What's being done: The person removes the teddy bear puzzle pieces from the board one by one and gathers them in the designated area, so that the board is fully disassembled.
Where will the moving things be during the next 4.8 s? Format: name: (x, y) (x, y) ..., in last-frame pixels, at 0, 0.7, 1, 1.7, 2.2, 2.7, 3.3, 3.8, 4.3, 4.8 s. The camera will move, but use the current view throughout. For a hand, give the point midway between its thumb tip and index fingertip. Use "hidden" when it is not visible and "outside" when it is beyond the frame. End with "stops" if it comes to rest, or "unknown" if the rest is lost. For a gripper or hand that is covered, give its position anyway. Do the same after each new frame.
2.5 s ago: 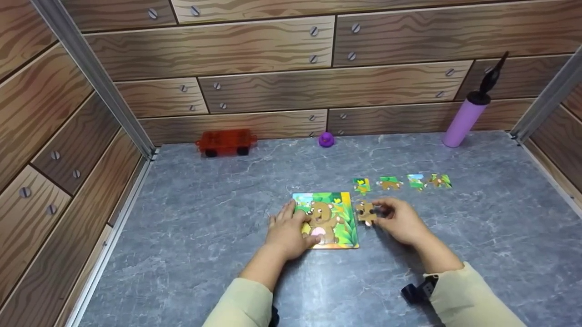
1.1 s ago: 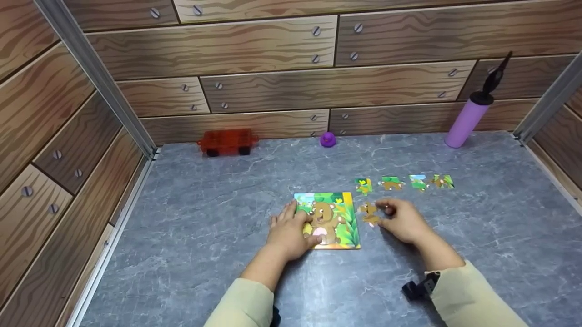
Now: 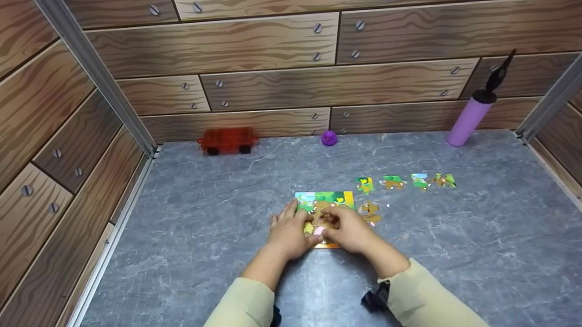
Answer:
bear-face puzzle piece: (314, 215) (314, 217) (313, 217) (312, 216) (311, 216) (310, 216) (310, 217) (311, 217) (316, 216) (333, 212)
right hand: (330, 224) (329, 228) (330, 227) (329, 226) (328, 226) (328, 225) (329, 224) (328, 223) (336, 221) (353, 216)

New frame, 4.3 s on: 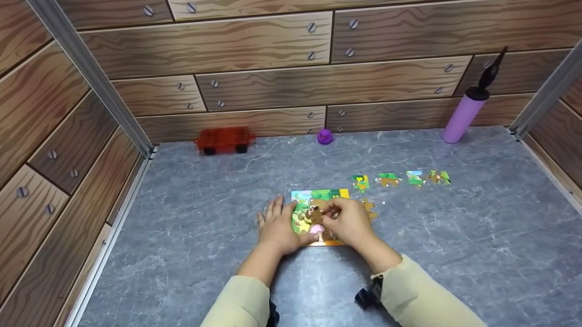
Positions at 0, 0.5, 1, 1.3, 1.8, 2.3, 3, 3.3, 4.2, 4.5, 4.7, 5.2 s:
bear-face puzzle piece: (312, 214) (329, 210) (374, 195) (389, 196) (396, 205) stops
right hand: (332, 219) (349, 214) (390, 199) (405, 200) (410, 207) (412, 208) (413, 208) (400, 208) (351, 236) stops

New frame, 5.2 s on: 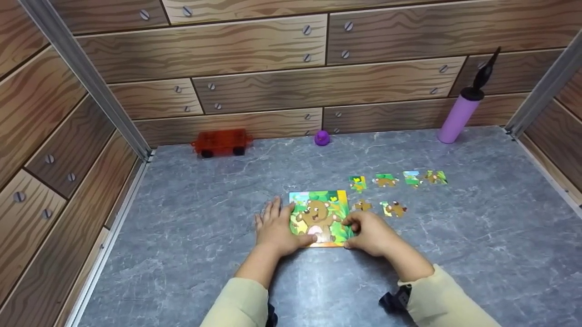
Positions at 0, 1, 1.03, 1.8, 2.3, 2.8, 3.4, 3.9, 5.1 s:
green leafy corner puzzle piece: (341, 232) (340, 231) (340, 231) (344, 229) (370, 216) (399, 205) (426, 201) (427, 206) (424, 208)
right hand: (350, 237) (351, 237) (351, 237) (356, 231) (381, 219) (409, 209) (435, 205) (436, 209) (393, 211)

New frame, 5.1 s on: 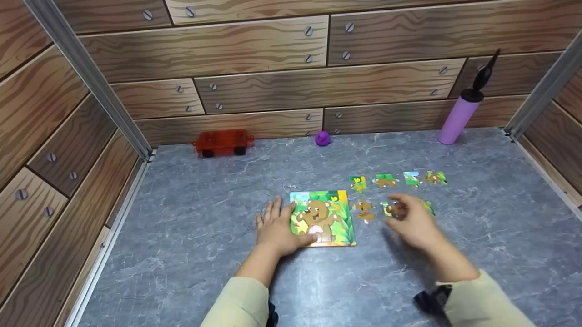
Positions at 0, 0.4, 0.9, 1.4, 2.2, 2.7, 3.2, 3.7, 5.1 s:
right hand: (393, 212) (347, 227) (335, 234) (334, 236) (334, 237) (333, 235) (333, 236) (334, 236) (337, 231)

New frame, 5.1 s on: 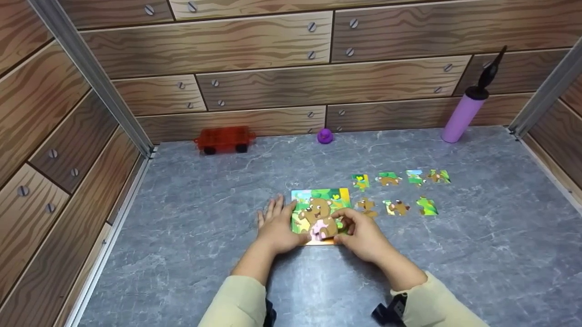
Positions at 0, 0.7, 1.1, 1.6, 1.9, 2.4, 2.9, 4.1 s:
pink and brown bear-belly puzzle piece: (326, 228) (366, 214) (389, 207) (426, 200) (447, 197) (458, 200) stops
right hand: (340, 229) (376, 217) (401, 210) (437, 204) (457, 201) (469, 202) (470, 205) (418, 203)

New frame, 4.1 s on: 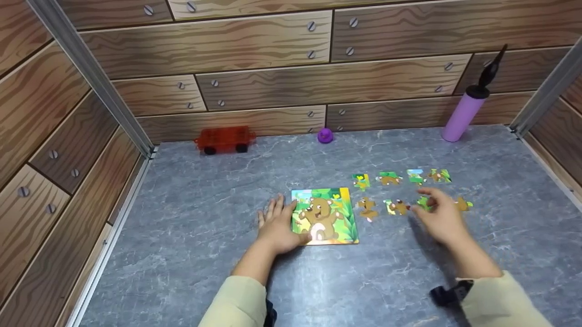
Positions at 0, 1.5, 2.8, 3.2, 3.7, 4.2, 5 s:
yellow bear-foot corner puzzle piece: (304, 227) (304, 227) (307, 228) (307, 226) (311, 224) (344, 228) (375, 239)
right hand: (419, 202) (321, 234) (321, 234) (322, 233) (326, 230) (356, 233) (387, 243)

